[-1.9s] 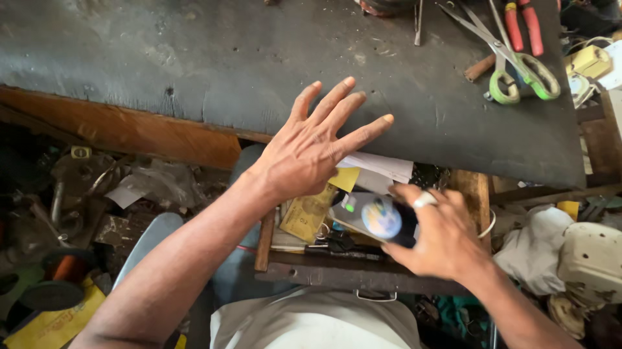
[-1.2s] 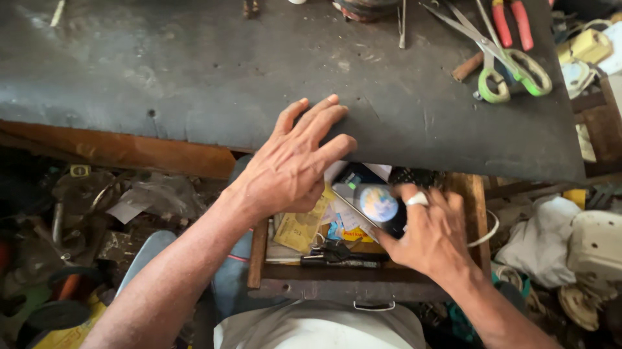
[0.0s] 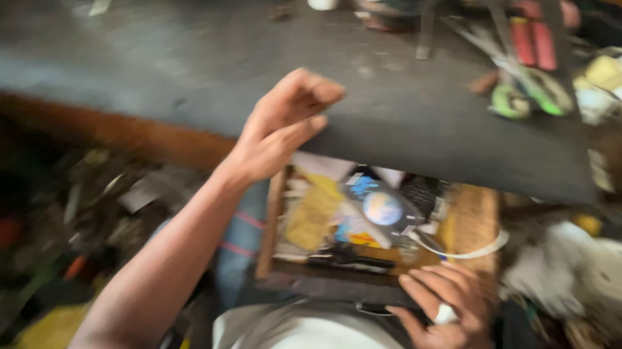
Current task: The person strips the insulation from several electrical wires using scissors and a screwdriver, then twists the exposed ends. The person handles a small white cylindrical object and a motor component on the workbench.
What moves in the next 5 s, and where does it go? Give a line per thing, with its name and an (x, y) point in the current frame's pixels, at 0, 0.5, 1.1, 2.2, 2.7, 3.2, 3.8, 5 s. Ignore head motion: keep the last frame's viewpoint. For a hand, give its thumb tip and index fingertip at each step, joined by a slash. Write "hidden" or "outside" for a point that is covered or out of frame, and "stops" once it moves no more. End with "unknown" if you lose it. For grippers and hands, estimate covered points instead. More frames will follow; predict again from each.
wooden drawer: (377, 244) (377, 244) (379, 248) (384, 246) (401, 199) (396, 187) hidden hidden
white cylindrical capacitor with wires: (323, 4) (323, 4) (323, 4) (323, 4) (323, 4) (323, 4) (351, 6) (347, 31)
left hand: (322, 122)/(330, 97) (121, 28)/(134, 16) (245, 86)/(254, 77) (255, 92)/(265, 88) (255, 89)/(261, 84) outside outside outside
right hand: (396, 307)/(411, 284) (402, 289)/(417, 262) (394, 314)/(411, 288) (469, 320)/(479, 269) (466, 234)/(519, 197) (490, 176)/(536, 139) outside outside

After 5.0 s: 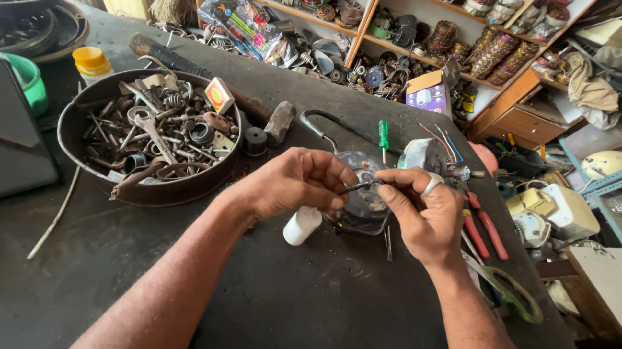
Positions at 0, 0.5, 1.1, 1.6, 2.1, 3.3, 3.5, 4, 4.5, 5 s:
white cylindrical capacitor with wires: (302, 225) (301, 222) (296, 225) (298, 225) (307, 226) (313, 235) stops
black sleeved motor cable: (371, 183) (361, 191) (364, 193) (367, 192) (367, 192) (359, 200) stops
left hand: (338, 203)/(352, 184) (334, 197)/(346, 176) (342, 193)/(356, 183) (350, 192)/(351, 202) (348, 193)/(357, 196) (342, 184)/(348, 185) (328, 186)/(341, 184) (337, 200)/(342, 189) (344, 207)/(345, 197) (343, 205)/(345, 195)
right hand: (383, 185)/(381, 178) (370, 192)/(375, 180) (382, 191)/(379, 206) (390, 183)/(383, 205) (390, 181)/(384, 203) (374, 194)/(370, 201) (376, 190)/(374, 200) (375, 192)/(373, 203) stops

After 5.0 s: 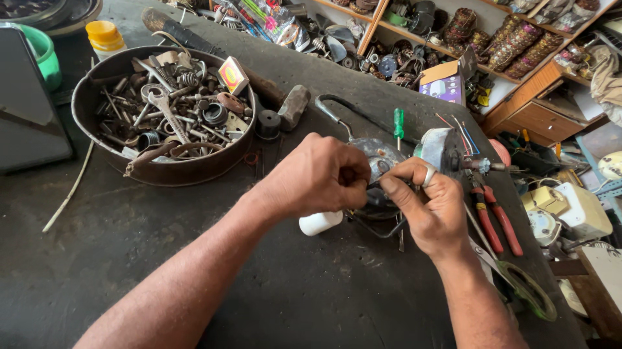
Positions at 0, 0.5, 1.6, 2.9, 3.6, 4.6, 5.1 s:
white cylindrical capacitor with wires: (320, 222) (321, 222) (327, 229) (328, 229) (335, 226) (335, 231) (338, 233)
black sleeved motor cable: (374, 185) (374, 185) (376, 189) (376, 190) (389, 186) (385, 198) hidden
left hand: (357, 192)/(359, 182) (354, 189)/(357, 180) (354, 200)/(351, 189) (354, 199)/(358, 191) (350, 207)/(359, 195) (354, 207)/(364, 201) (354, 209)/(363, 211)
right hand: (386, 182)/(386, 189) (387, 180)/(387, 189) (383, 189)/(382, 188) (384, 191)/(383, 188) (384, 192)/(382, 190) (377, 205)/(380, 201) (368, 221)/(375, 212)

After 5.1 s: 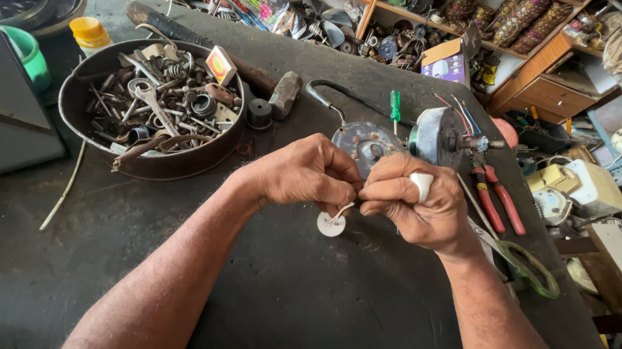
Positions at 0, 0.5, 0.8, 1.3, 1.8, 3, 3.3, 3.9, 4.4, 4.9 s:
white cylindrical capacitor with wires: (331, 222) (324, 220) (308, 237) (331, 227) (331, 225) (321, 208) (329, 217) (329, 216) (344, 193) (361, 168)
black sleeved motor cable: hidden hidden hidden hidden hidden (368, 175) (375, 169) (385, 176) (393, 179) (398, 166)
left hand: (347, 197)/(357, 199) (344, 192)/(344, 183) (341, 193)/(345, 186) (349, 174)/(353, 175) (350, 192)/(358, 185) (347, 186)/(360, 182) (344, 187)/(351, 180) (343, 189)/(349, 180) (349, 184)/(353, 169) (357, 161)/(369, 149)
right hand: (360, 208)/(367, 199) (371, 179)/(370, 185) (369, 189)/(368, 185) (376, 180)/(371, 182) (374, 180)/(376, 188) (379, 170)/(378, 178) (366, 192)/(376, 147) (362, 189)/(385, 144) (367, 192)/(390, 150) (376, 170)/(390, 127)

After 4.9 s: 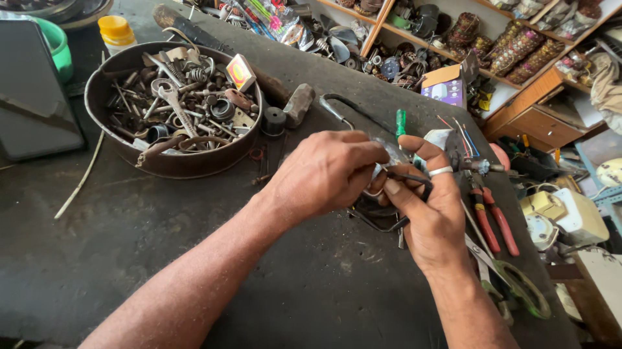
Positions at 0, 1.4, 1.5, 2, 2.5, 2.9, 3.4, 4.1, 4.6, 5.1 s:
white cylindrical capacitor with wires: (374, 177) (373, 168) (376, 170) (356, 194) (339, 216) (361, 241) (386, 228) (377, 246) (383, 241) (390, 246)
green-handled scissors: (488, 262) (488, 262) (488, 262) (488, 262) (488, 262) (488, 262) (488, 262) (476, 259) (522, 293) (448, 243)
black sleeved motor cable: (410, 178) (404, 183) (404, 181) (403, 172) (406, 175) (400, 188) (407, 184) (417, 186) (424, 192) hidden
left hand: (372, 170)/(384, 160) (375, 144)/(379, 138) (377, 152)/(379, 143) (382, 187)/(383, 172) (382, 190)/(388, 189) (388, 202)/(393, 211) (405, 207)/(404, 205) (417, 208)/(427, 208) (419, 212)/(429, 208) (415, 218)/(426, 210)
right hand: (388, 181)/(404, 141) (365, 199)/(409, 124) (386, 190)/(410, 137) (413, 173)/(401, 170) (422, 171)/(403, 165) (413, 174)/(403, 178) (413, 168)/(434, 154) (489, 300)/(509, 270) (495, 335)/(516, 318) (408, 276)/(468, 255)

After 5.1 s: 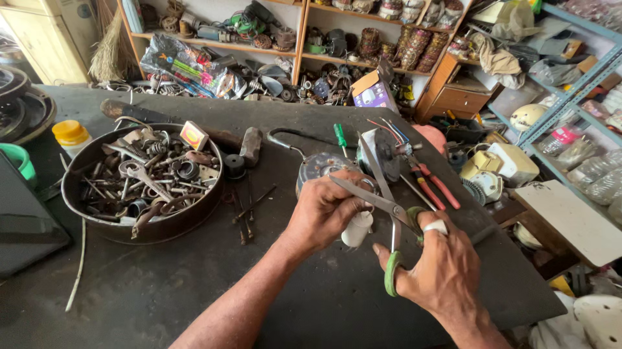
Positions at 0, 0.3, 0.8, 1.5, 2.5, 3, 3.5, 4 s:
white cylindrical capacitor with wires: (357, 229) (353, 229) (349, 227) (353, 218) (328, 224) (326, 219) (312, 219) (290, 223)
green-handled scissors: (395, 211) (393, 209) (401, 212) (434, 214) stops
black sleeved motor cable: hidden hidden hidden hidden (356, 175) (335, 160) (337, 169) (299, 196)
left hand: (367, 201)/(372, 193) (368, 199)/(373, 191) (368, 197)/(374, 188) (367, 200)/(373, 190) (340, 171)/(341, 174) (322, 171)/(323, 170) (321, 177)/(321, 179) (290, 141)/(302, 162)
right hand: (379, 248)/(415, 216) (386, 246)/(417, 215) (405, 242)/(423, 221) (423, 232)/(437, 223) (374, 198)/(363, 153) (325, 178)/(339, 169) (326, 187)/(331, 179) (294, 222)/(300, 224)

